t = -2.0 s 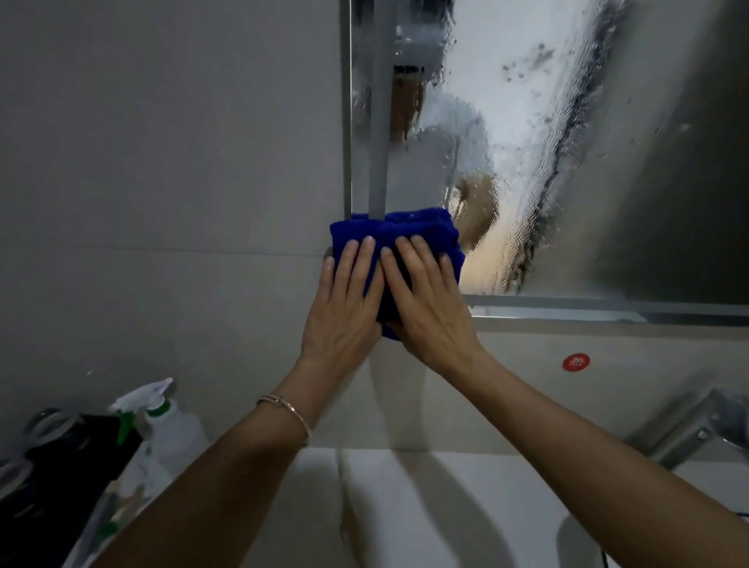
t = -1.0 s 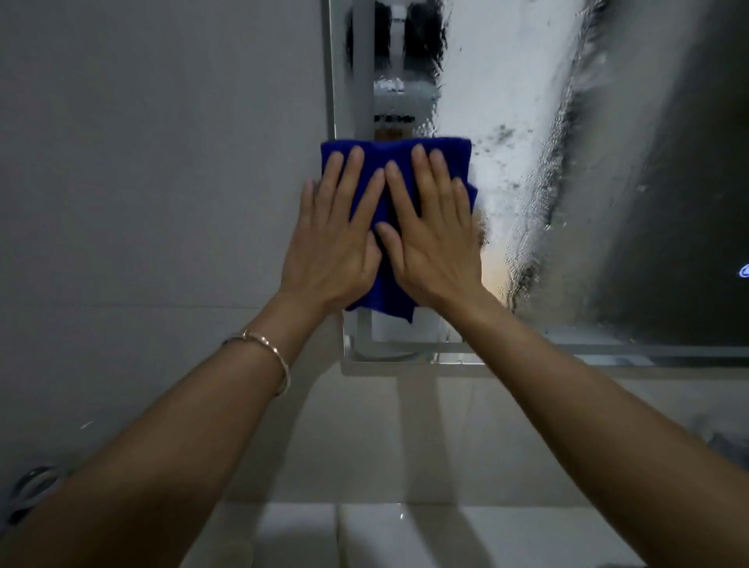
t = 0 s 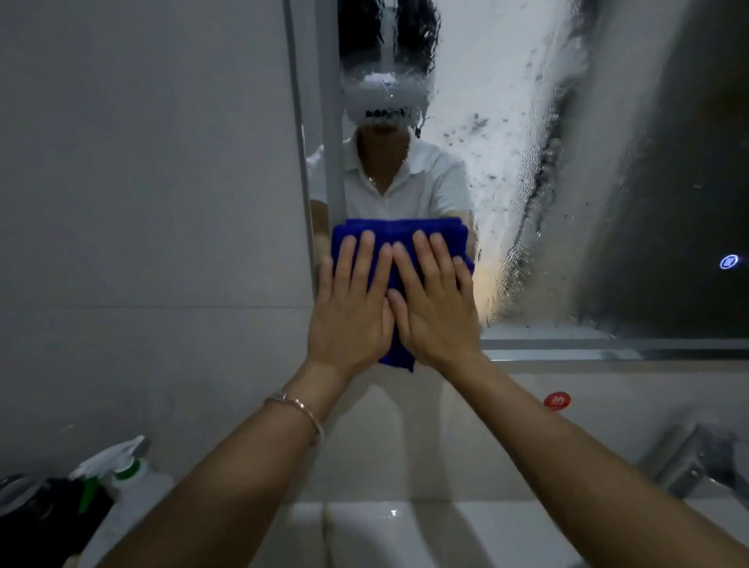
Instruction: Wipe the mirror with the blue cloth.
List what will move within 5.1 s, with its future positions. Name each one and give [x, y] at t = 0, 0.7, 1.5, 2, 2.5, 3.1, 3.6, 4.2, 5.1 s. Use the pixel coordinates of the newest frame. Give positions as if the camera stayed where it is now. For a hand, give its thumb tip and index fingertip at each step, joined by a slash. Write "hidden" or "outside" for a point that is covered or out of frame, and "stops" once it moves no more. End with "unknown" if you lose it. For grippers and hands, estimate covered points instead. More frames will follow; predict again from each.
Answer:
blue cloth: [399, 288] [454, 230] [460, 321] [463, 331] [508, 186] [511, 239] [507, 311] [530, 302] [613, 198]
left hand: [389, 290]/[382, 239] [442, 234]/[438, 178] [450, 331]/[445, 291] [451, 339]/[453, 294] [495, 189]/[493, 113] [493, 242]/[498, 182] [491, 321]/[497, 276] [518, 308]/[529, 253] [602, 200]/[619, 132]
right hand: [394, 285]/[401, 236] [451, 223]/[462, 173] [453, 326]/[468, 289] [453, 331]/[467, 289] [513, 168]/[518, 113] [511, 230]/[520, 182] [502, 314]/[516, 271] [527, 298]/[537, 255] [624, 185]/[647, 130]

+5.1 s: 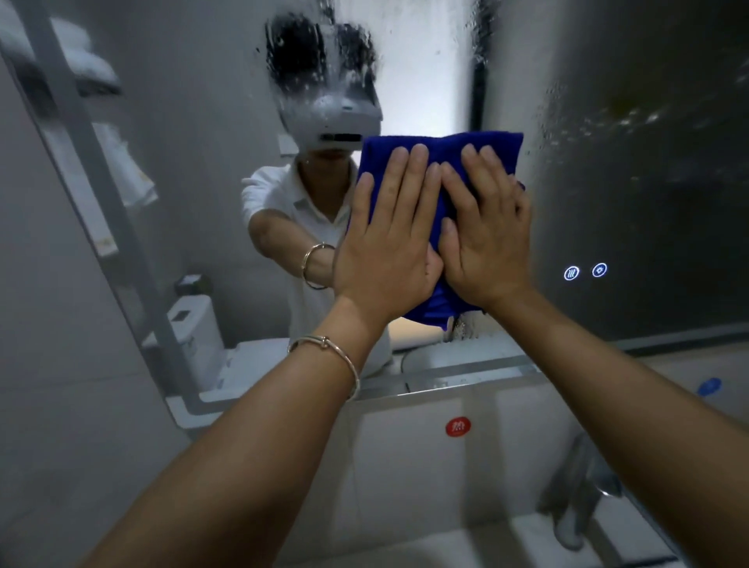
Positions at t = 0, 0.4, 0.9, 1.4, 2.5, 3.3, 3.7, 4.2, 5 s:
blue cloth: [438, 225] [450, 283] [444, 333] [438, 353] [471, 310] [640, 221] [662, 277] [535, 343] [598, 294]
left hand: [429, 228]/[426, 160] [439, 284]/[437, 230] [434, 344]/[430, 298] [438, 355]/[427, 314] [455, 314]/[461, 258] [663, 208]/[656, 152] [664, 274]/[675, 225] [526, 350]/[510, 307] [599, 298]/[585, 250]
right hand: [448, 211]/[452, 157] [450, 276]/[458, 230] [443, 334]/[446, 292] [443, 349]/[445, 309] [469, 312]/[469, 262] [661, 211]/[664, 159] [675, 272]/[690, 225] [532, 351]/[526, 304] [610, 287]/[617, 240]

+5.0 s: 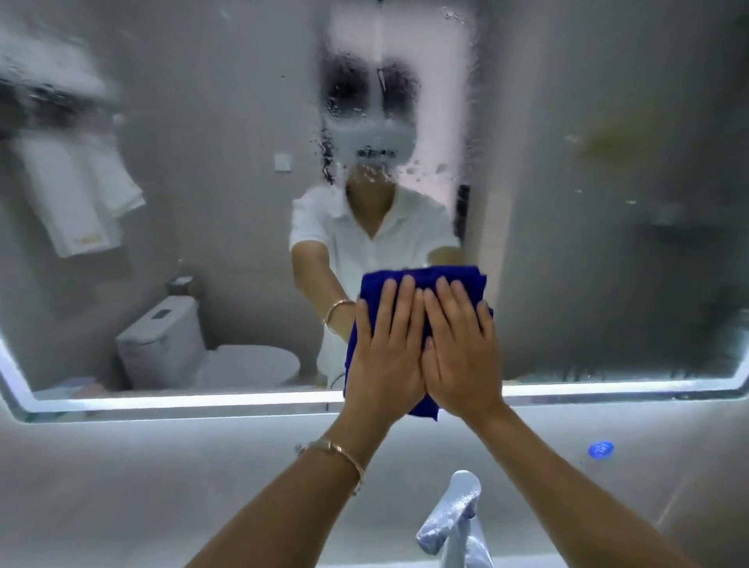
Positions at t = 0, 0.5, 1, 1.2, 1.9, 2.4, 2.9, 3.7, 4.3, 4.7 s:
blue cloth: [420, 337] [419, 394] [367, 397] [295, 393] [406, 387] [550, 277] [489, 209] [606, 231] [607, 240] [611, 236]
left hand: [429, 341]/[416, 291] [419, 411]/[410, 356] [353, 413]/[351, 364] [288, 409]/[276, 353] [424, 411]/[409, 345] [538, 275]/[537, 211] [472, 214]/[474, 125] [604, 222]/[602, 159] [608, 234]/[593, 177] [616, 227]/[609, 171]
right hand: [431, 331]/[434, 285] [421, 403]/[428, 350] [359, 411]/[365, 355] [292, 401]/[294, 350] [428, 386]/[429, 338] [554, 259]/[569, 199] [495, 186]/[503, 121] [619, 213]/[622, 154] [609, 220]/[623, 169] [619, 216]/[623, 166]

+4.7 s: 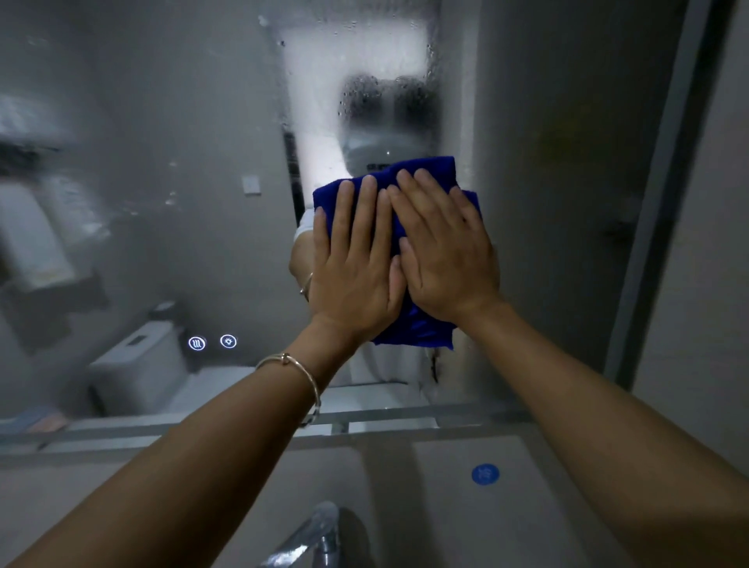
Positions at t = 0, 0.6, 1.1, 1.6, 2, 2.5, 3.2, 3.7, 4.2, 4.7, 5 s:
blue cloth: [397, 252] [541, 225] [609, 257] [610, 320] [602, 350] [589, 388] [545, 401] [411, 409] [383, 323] [511, 374] [474, 405]
left hand: [398, 243]/[378, 186] [549, 216]/[535, 155] [615, 251]/[608, 195] [608, 316]/[611, 268] [599, 352]/[608, 307] [580, 400]/[592, 358] [509, 420]/[545, 390] [383, 434]/[399, 387] [385, 332]/[369, 268] [508, 388]/[505, 330] [457, 426]/[465, 372]
right hand: [404, 231]/[398, 180] [552, 202]/[557, 146] [621, 238]/[630, 186] [623, 303]/[630, 261] [614, 336]/[623, 300] [594, 383]/[609, 346] [527, 426]/[555, 376] [397, 434]/[415, 374] [381, 317]/[385, 258] [503, 374]/[522, 319] [452, 416]/[480, 361]

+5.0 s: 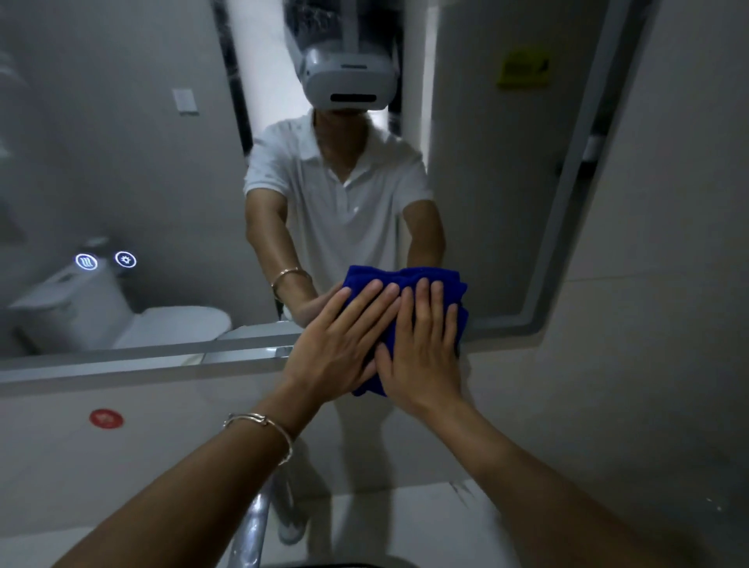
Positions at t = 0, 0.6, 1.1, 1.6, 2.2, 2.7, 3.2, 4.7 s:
blue cloth: [403, 326] [386, 210] [506, 293] [483, 316] [191, 342] outside outside outside
left hand: [386, 346]/[394, 293] [398, 226]/[381, 144] [502, 332]/[513, 257] [451, 341]/[484, 305] [156, 375]/[165, 330] outside outside outside
right hand: [382, 337]/[411, 283] [385, 211]/[395, 128] [498, 334]/[530, 244] [457, 352]/[493, 292] [198, 392]/[198, 316] outside outside outside

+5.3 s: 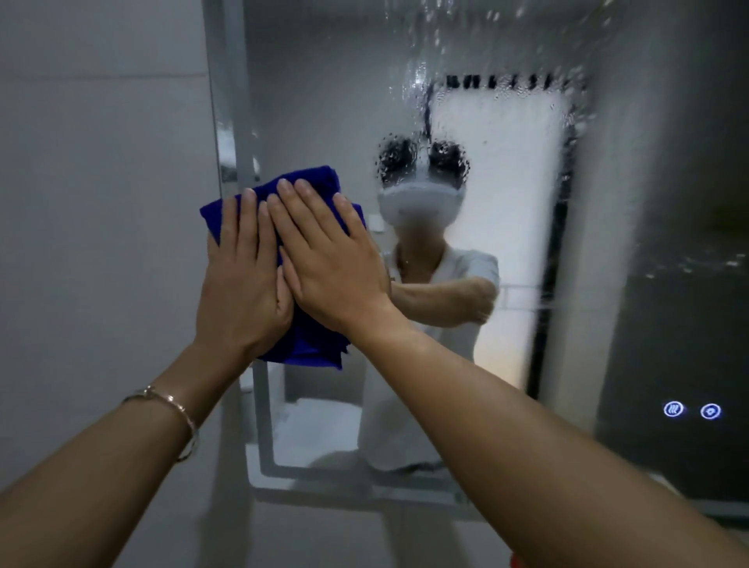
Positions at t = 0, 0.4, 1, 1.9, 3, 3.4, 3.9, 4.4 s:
blue cloth: [288, 267] [416, 262] [652, 278] [712, 278] [734, 267] outside outside outside
left hand: [283, 257]/[259, 198] [423, 252]/[405, 188] [668, 265]/[661, 198] [700, 269]/[720, 201] outside/[744, 185] outside outside outside
right hand: [289, 249]/[283, 196] [431, 237]/[429, 184] [683, 248]/[688, 192] [724, 251]/[739, 191] outside outside outside outside

